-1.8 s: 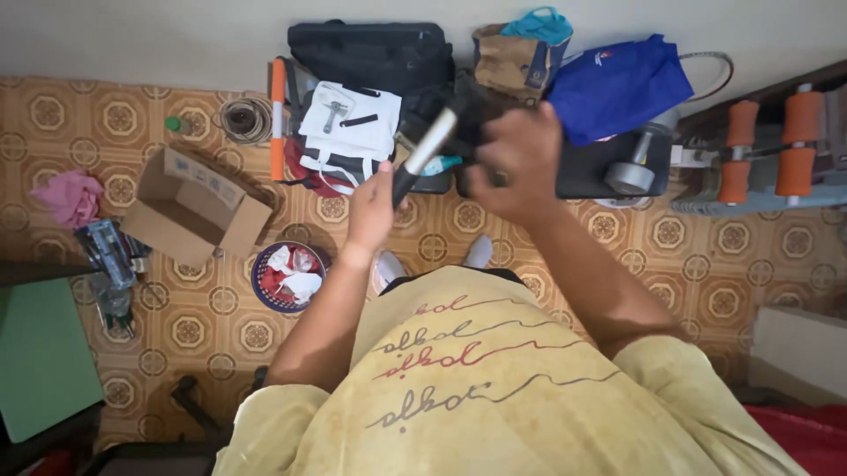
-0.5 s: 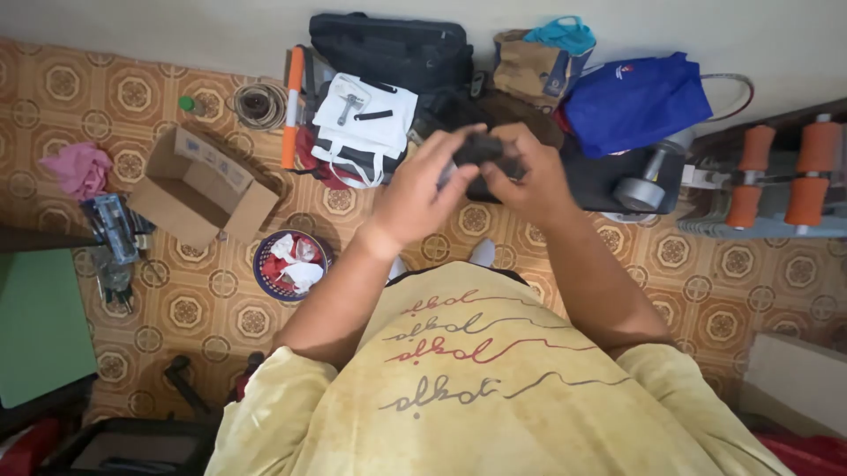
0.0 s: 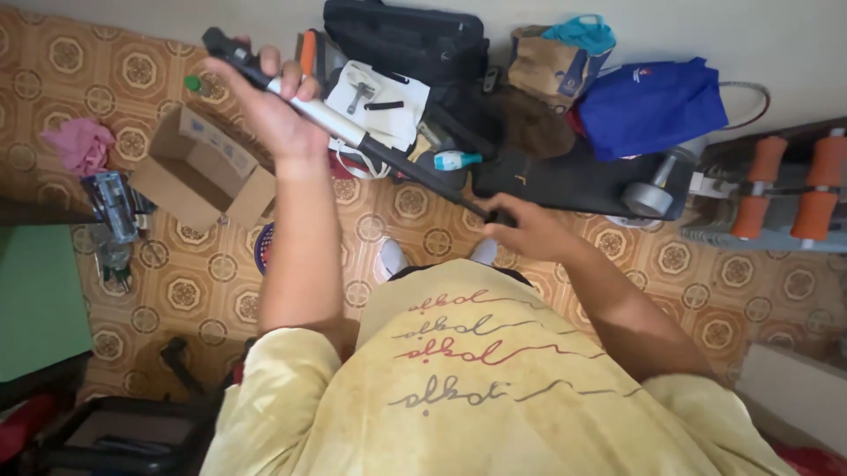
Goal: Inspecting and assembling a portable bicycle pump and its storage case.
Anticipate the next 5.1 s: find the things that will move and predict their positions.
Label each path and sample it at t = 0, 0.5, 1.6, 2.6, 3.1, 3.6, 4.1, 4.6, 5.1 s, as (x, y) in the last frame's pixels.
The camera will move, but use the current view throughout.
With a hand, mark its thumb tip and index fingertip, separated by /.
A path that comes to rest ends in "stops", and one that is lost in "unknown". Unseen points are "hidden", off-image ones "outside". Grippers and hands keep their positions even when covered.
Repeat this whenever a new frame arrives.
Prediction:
silver and black portable bicycle pump: (355, 135) (389, 126) (349, 123) (336, 109) (326, 108) (326, 105) (339, 87) (374, 73) (375, 107)
left hand: (219, 66)/(261, 46) (257, 55)/(306, 40) (180, 89)/(224, 69) (283, 87)/(320, 78) (258, 85)/(316, 89) (273, 81)/(324, 91) (309, 71)/(356, 82) (337, 59)/(354, 46) (314, 67)/(326, 62)
right hand: (481, 228)/(480, 215) (482, 165)/(481, 174) (510, 189)/(506, 147) (455, 177)/(469, 157) (456, 177)/(463, 153) (448, 186)/(460, 170) (448, 170)/(465, 156) (476, 161)/(485, 145) (497, 186)/(490, 146)

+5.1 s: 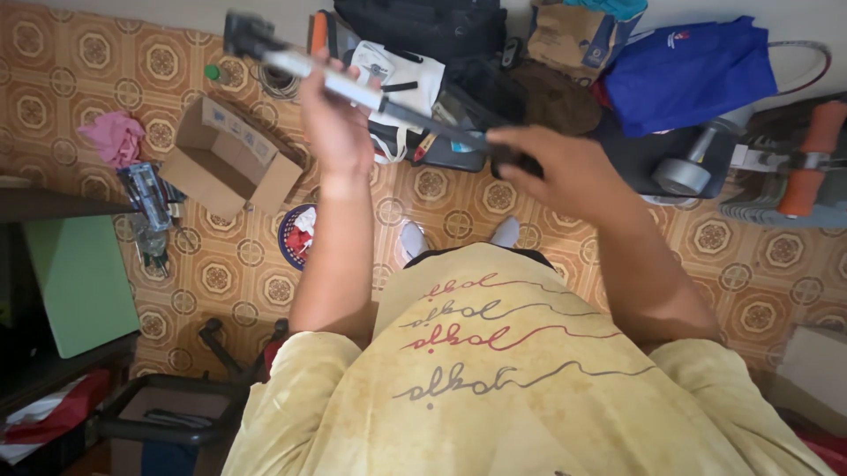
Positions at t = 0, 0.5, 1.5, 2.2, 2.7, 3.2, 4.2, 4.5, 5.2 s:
silver and black portable bicycle pump: (377, 102) (388, 136) (413, 137) (414, 123) (411, 135) (424, 133) (444, 136) (445, 180) (509, 183)
left hand: (314, 62)/(327, 56) (310, 71)/(327, 94) (308, 76)/(313, 64) (333, 63)/(339, 46) (329, 78)/(339, 63) (351, 84)/(359, 67) (415, 108)/(401, 84) (445, 192)/(452, 182) (353, 202)/(360, 209)
right hand: (506, 179)/(498, 138) (532, 170)/(520, 156) (512, 203)/(522, 166) (487, 192)/(504, 157) (504, 199)/(530, 176) (495, 193)/(519, 175) (476, 182)/(493, 176) (454, 220)/(454, 180) (497, 186)/(500, 194)

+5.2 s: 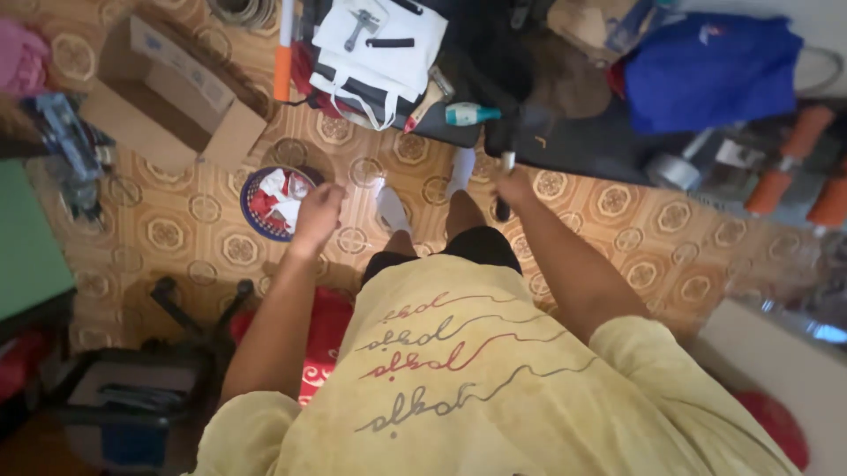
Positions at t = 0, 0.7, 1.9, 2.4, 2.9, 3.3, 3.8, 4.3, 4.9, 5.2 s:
silver and black portable bicycle pump: (506, 165) (535, 76) (383, 318) (445, 286) (468, 247) (459, 260) (447, 266) (409, 281) (285, 239) (266, 264)
black zippered storage case: (487, 63) (501, 33) (268, 271) (179, 247) (194, 260) (207, 256) (200, 248) (177, 254) (244, 303) (237, 325)
left hand: (339, 187)/(346, 194) (404, 228)/(400, 225) (279, 317)/(245, 297) (183, 292)/(131, 296) (211, 277)/(163, 277) (214, 276)/(170, 276) (208, 291)/(152, 280) (185, 289)/(165, 286) (214, 358)/(200, 327) (219, 378)/(212, 338)
right hand: (492, 168)/(494, 175) (523, 81)/(537, 71) (343, 329)/(334, 317) (420, 293)/(413, 288) (447, 254)/(442, 249) (439, 265)/(434, 260) (426, 275)/(421, 269) (391, 289)/(370, 284) (262, 270)/(254, 248) (257, 302)/(229, 278)

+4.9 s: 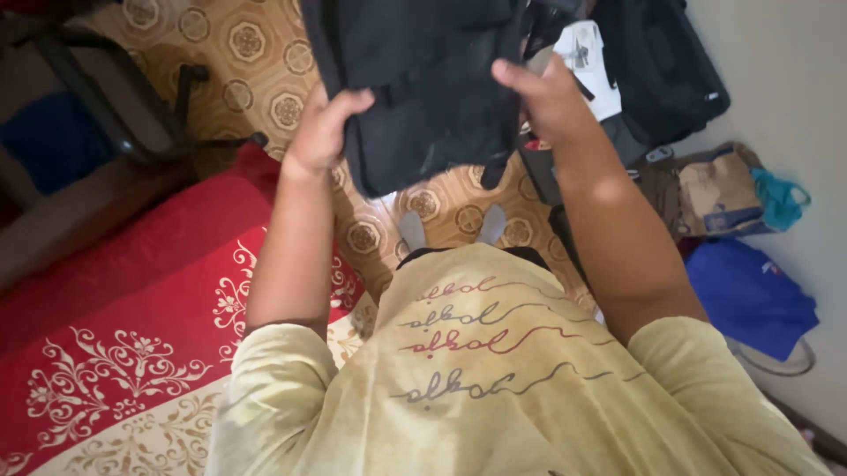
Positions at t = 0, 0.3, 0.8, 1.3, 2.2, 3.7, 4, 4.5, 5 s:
silver and black portable bicycle pump: (532, 66) (513, 63) (497, 74) (541, 104) (605, 142) (496, 88) (555, 71) (562, 84) (569, 69)
black zippered storage case: (421, 86) (398, 94) (380, 82) (340, 55) (473, 42) outside outside outside outside
left hand: (365, 94)/(377, 64) (342, 114)/(366, 84) (336, 100)/(345, 77) (316, 86)/(306, 55) (451, 74)/(443, 53) (419, 27)/(426, 25) (401, 19)/(412, 2) (467, 60)/(468, 36) (458, 61)/(448, 33)
right hand: (497, 67)/(490, 54) (479, 78)/(457, 51) (445, 59)/(443, 56) (527, 91)/(533, 96) (644, 176)/(623, 158) (480, 103)/(473, 46) (543, 74)/(548, 36) (548, 70)/(557, 44) (555, 65)/(569, 42)

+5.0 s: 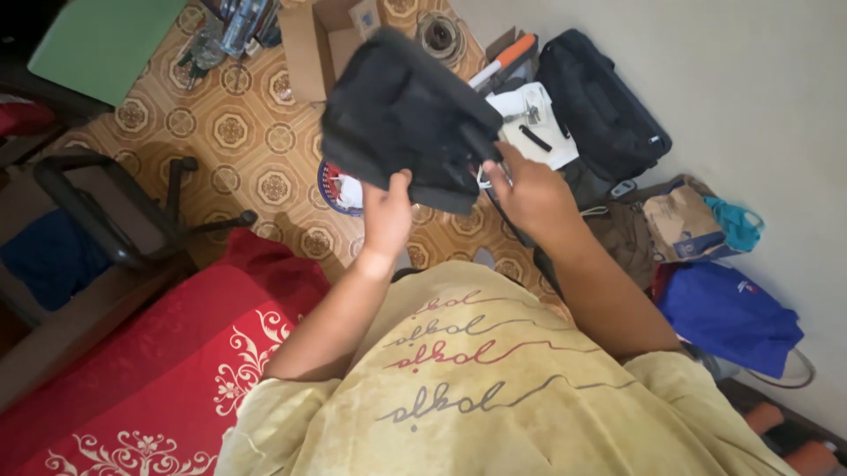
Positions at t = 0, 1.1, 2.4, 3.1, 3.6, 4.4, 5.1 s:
silver and black portable bicycle pump: (500, 169) (491, 174) (481, 199) (483, 183) (484, 186) (488, 177) (456, 182)
black zippered storage case: (408, 122) (414, 116) (411, 139) (414, 122) (411, 127) (423, 137) (453, 132)
left hand: (405, 172)/(394, 148) (411, 178)/(413, 149) (379, 160)/(375, 140) (386, 150)/(385, 139) (410, 155)/(356, 131) (410, 166)/(396, 162) (447, 172)/(442, 167)
right hand: (487, 169)/(497, 146) (473, 152)/(467, 129) (470, 206)/(472, 174) (480, 172)/(472, 156) (468, 183)/(468, 176) (476, 181)/(483, 159) (440, 180)/(438, 146)

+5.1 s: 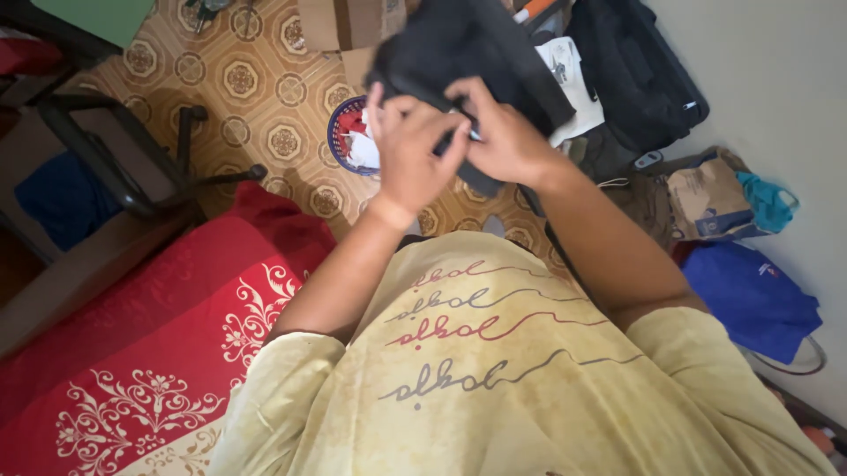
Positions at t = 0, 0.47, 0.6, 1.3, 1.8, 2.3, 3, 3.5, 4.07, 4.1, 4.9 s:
silver and black portable bicycle pump: (470, 135) (436, 87) (433, 103) (340, 121) (391, 111) (493, 67) (474, 52) (454, 55) (428, 88) (427, 90) (442, 83)
black zippered storage case: (470, 77) (449, 52) (442, 60) (343, 100) (406, 94) (504, 52) (518, 22) (473, 31) (442, 69) (441, 71) (462, 78)
black plastic tire lever: (561, 101) (561, 101) (561, 101) (561, 101) (561, 101) (561, 101) hidden hidden (562, 98) (560, 98) (583, 97)
left hand: (460, 121)/(456, 115) (436, 102)/(432, 69) (418, 91)/(433, 70) (350, 114)/(358, 97) (397, 116)/(393, 106) (508, 74)/(498, 59) (484, 59)/(487, 46) (465, 56)/(458, 49) (440, 89)/(429, 84) (440, 92)/(429, 86) (459, 91)/(409, 60)
right hand: (453, 132)/(453, 94) (447, 111)/(435, 40) (458, 118)/(441, 41) (480, 183)/(484, 182) (500, 178)/(505, 175) (551, 93)/(568, 66) (600, 23)/(585, 16) (581, 39)/(558, 46) (564, 114)/(571, 105) (562, 114)/(568, 104) (588, 109)/(593, 101)

